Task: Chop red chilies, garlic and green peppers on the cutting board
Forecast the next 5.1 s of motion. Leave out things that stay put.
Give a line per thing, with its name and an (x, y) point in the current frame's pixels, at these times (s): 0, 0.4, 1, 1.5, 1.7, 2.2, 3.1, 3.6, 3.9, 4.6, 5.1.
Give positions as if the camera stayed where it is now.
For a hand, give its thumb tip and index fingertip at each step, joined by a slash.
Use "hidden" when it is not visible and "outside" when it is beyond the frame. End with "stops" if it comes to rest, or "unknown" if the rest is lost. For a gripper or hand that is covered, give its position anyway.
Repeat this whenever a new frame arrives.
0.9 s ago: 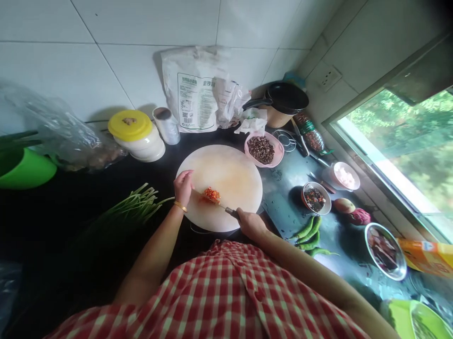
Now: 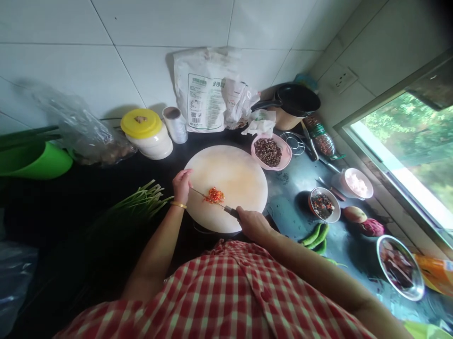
cleaver with black handle: (214, 202) (213, 204) (220, 193) (225, 192) (220, 191) (217, 199) (222, 199) (216, 196) (217, 199) (232, 213) (226, 215)
left hand: (190, 173)/(194, 171) (186, 176)/(190, 174) (192, 170)/(196, 168) (196, 167)/(199, 165) (194, 167)/(198, 166) (191, 171)/(194, 169) (193, 170)/(197, 169) (191, 169)/(194, 168) (190, 173)/(193, 172) (221, 223)/(228, 205) (222, 212)/(226, 196)
right hand: (240, 221)/(239, 218) (240, 219)/(238, 217) (248, 207)/(245, 204) (250, 203)/(246, 200) (248, 205)/(244, 202) (244, 213)/(241, 210) (247, 209)/(243, 207) (245, 210)/(241, 207) (245, 213)/(241, 210) (258, 210)/(254, 211) (252, 208)/(249, 209)

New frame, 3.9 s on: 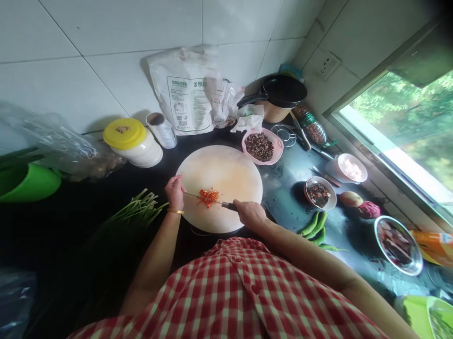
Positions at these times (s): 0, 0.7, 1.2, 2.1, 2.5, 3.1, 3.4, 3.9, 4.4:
cleaver with black handle: (211, 201) (233, 217) (230, 220) (230, 200) (216, 205) (310, 138) (309, 131) (315, 131) (325, 132)
chopped red chilies: (208, 197) (214, 196) (215, 196) (210, 200) (203, 199) (278, 141) (275, 137) (276, 138) (268, 139)
left hand: (180, 178)/(184, 177) (216, 224)/(222, 205) (217, 213)/(220, 196) (215, 208)/(197, 194) (212, 203)/(196, 191) (274, 145)/(271, 133) (276, 147)/(274, 138) (280, 142)/(277, 133) (275, 147)/(271, 138)
right hand: (241, 211)/(236, 209) (253, 206)/(249, 208) (247, 205)/(245, 207) (231, 226)/(233, 223) (218, 233)/(220, 230) (279, 171)/(282, 169) (281, 164)/(283, 162) (287, 168)/(288, 166) (292, 164)/(293, 163)

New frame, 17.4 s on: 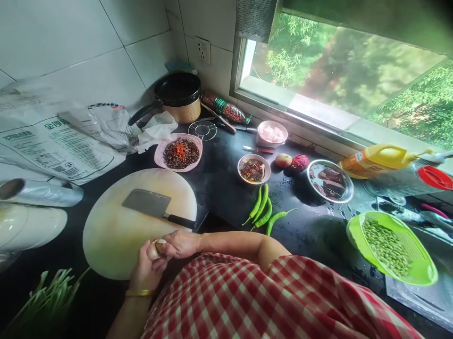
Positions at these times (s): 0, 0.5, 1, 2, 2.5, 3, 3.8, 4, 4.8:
cleaver with black handle: (152, 205) (152, 205) (152, 205) (152, 205) (152, 205) (152, 209) (182, 212) (175, 208) (165, 207)
garlic bulb: (156, 250) (135, 255) (133, 269) (120, 276) (133, 274) (84, 274) outside stops
garlic clove: hidden (129, 252) (109, 264) (109, 264) (109, 264) (109, 264) (160, 229) (168, 226) (168, 226)
garlic clove: hidden hidden hidden hidden (120, 271) (123, 265) (123, 265) (127, 264) (139, 257)
left hand: (152, 240)/(157, 247) (113, 252)/(127, 254) (109, 271)/(122, 282) (89, 282)/(113, 281) (117, 276)/(128, 282) (67, 279)/(63, 283) (157, 236)/(161, 230) (146, 239)/(142, 230) (136, 258)/(132, 253)
right hand: (157, 253)/(161, 254) (142, 239)/(147, 248) (116, 287)/(130, 279) (121, 266)/(129, 273) (120, 296)/(135, 284) (156, 241)/(157, 230) (202, 237)/(196, 221) (200, 235)/(188, 221) (199, 233)/(185, 220)

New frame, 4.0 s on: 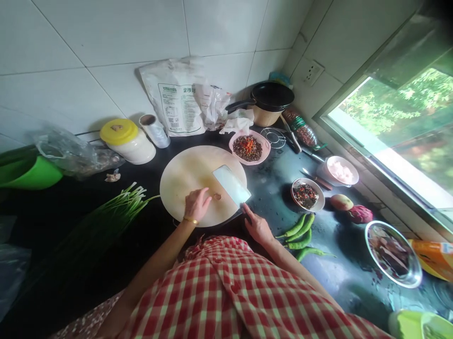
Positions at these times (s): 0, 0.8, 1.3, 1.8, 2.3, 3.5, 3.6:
cleaver with black handle: (234, 187) (232, 182) (231, 186) (210, 207) (223, 177) stops
garlic clove: (192, 207) (198, 207) (202, 208) (203, 208) (205, 208) (202, 205) (202, 205)
left hand: (209, 198)/(208, 190) (193, 207)/(191, 202) (202, 213)/(203, 206) (172, 231)/(171, 226) (204, 211)/(202, 208) (199, 211)/(202, 204) (200, 210)/(201, 205)
right hand: (248, 220)/(244, 204) (250, 218)/(246, 201) (250, 218)/(245, 201) (241, 225)/(228, 211) (234, 193)/(234, 183) unknown

